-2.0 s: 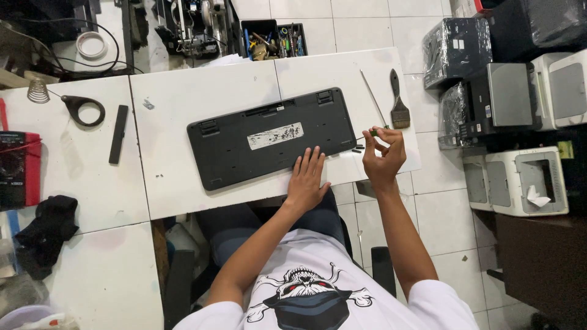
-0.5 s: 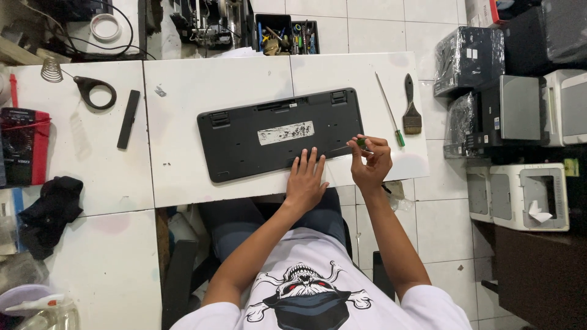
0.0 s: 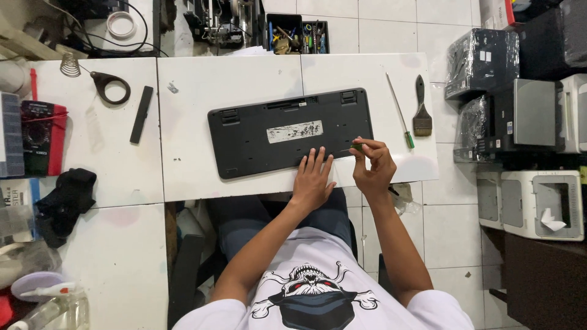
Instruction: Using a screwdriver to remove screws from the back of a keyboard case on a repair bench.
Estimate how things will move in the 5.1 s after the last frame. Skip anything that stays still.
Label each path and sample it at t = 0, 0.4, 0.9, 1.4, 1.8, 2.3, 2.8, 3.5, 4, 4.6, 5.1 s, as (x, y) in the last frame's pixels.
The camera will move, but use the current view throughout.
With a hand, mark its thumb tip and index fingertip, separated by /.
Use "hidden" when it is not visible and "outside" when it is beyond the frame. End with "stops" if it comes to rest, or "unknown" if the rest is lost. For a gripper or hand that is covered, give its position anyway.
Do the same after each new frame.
small green-handled screwdriver: (353, 148) (353, 147) (351, 148) (368, 150) (371, 155) (370, 157) (332, 144) (213, 91) (207, 87) (203, 98) (201, 97)
tiny screw: (176, 159) (176, 159) (175, 159) (189, 137) (212, 115) (215, 113) hidden hidden hidden hidden hidden
left hand: (334, 184)/(332, 157) (254, 152)/(257, 143) (176, 161)/(173, 156) (192, 139)/(191, 136) (213, 118)/(213, 116) (212, 117)/(214, 114) (223, 125)/(211, 110) stops
right hand: (353, 148)/(362, 149) (355, 146)/(364, 147) (353, 149)/(364, 148) (378, 151)/(396, 150) (381, 155)/(400, 154) (380, 158)/(397, 157) (336, 146)/(351, 134) (214, 83)/(212, 73) (208, 81)/(198, 68) (197, 89)/(192, 81) (188, 89)/(189, 89)

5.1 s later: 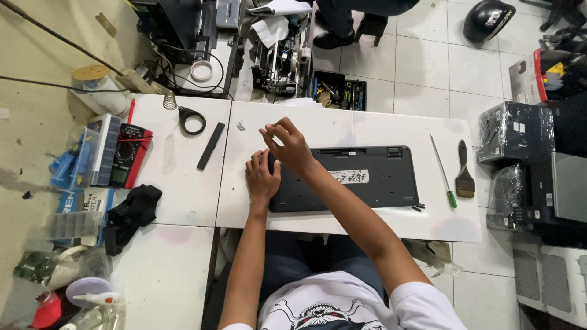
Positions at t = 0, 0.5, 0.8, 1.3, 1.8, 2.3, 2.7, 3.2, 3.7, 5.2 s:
right hand: (262, 131)/(263, 131) (264, 134)/(266, 130) (263, 133)/(266, 132) (261, 129)/(264, 130) (253, 132)/(255, 132) (255, 130)/(260, 133) (260, 128)/(267, 129) (262, 133)/(262, 130) (261, 129)/(263, 126) (281, 131)/(280, 117)

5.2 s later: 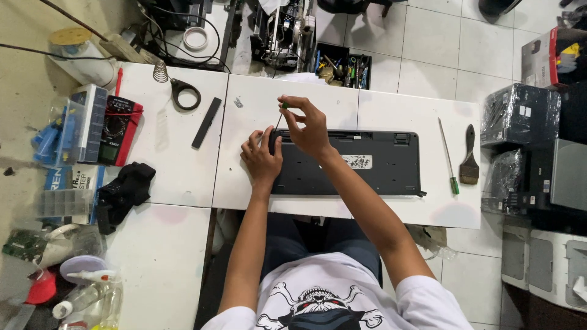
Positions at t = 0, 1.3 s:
small green-handled screwdriver: (282, 113) (263, 114)
right hand: (282, 110)/(281, 96) (268, 100)/(272, 108)

